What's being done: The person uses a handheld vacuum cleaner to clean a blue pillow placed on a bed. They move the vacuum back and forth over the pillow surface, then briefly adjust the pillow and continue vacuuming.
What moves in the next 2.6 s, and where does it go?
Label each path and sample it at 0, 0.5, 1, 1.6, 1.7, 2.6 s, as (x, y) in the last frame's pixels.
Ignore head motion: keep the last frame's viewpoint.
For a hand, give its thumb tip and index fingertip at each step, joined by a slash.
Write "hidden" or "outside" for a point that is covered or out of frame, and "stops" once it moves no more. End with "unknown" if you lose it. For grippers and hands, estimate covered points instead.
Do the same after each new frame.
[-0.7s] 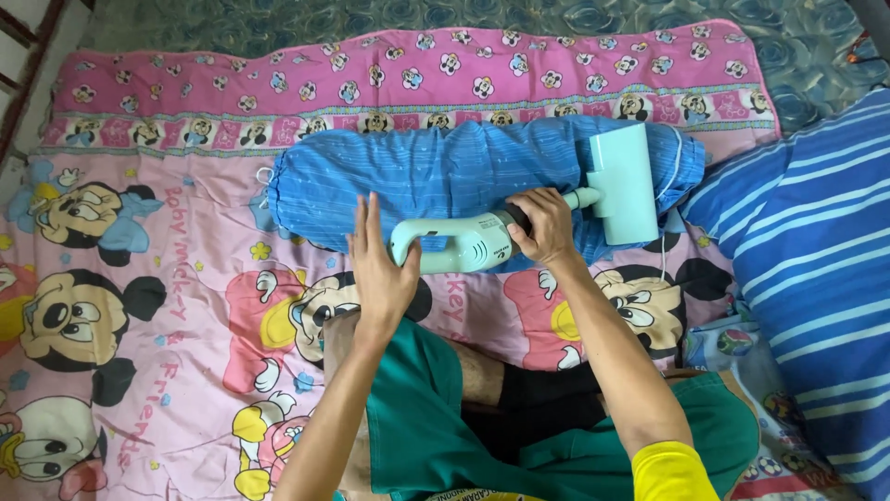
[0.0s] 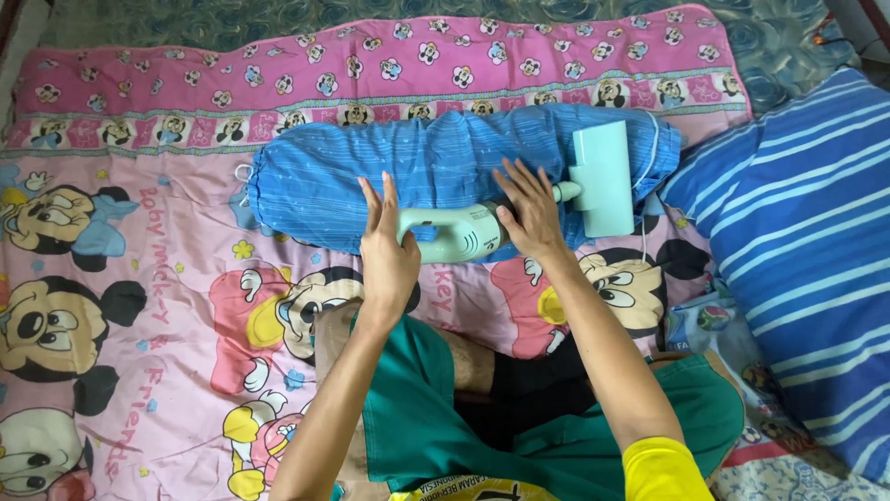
mint green handheld vacuum cleaner: (503, 220) (501, 224) (495, 219) (498, 207) (490, 211) (494, 191)
left hand: (403, 239)/(388, 172) (404, 243)/(380, 169) (386, 237)/(369, 174) (389, 195)/(370, 110) (386, 202)/(360, 125) (377, 211)/(354, 148)
right hand: (495, 207)/(492, 169) (495, 199)/(492, 176) (475, 206)/(478, 180) (486, 193)/(488, 164) (485, 190)/(487, 166) (483, 187)/(491, 143)

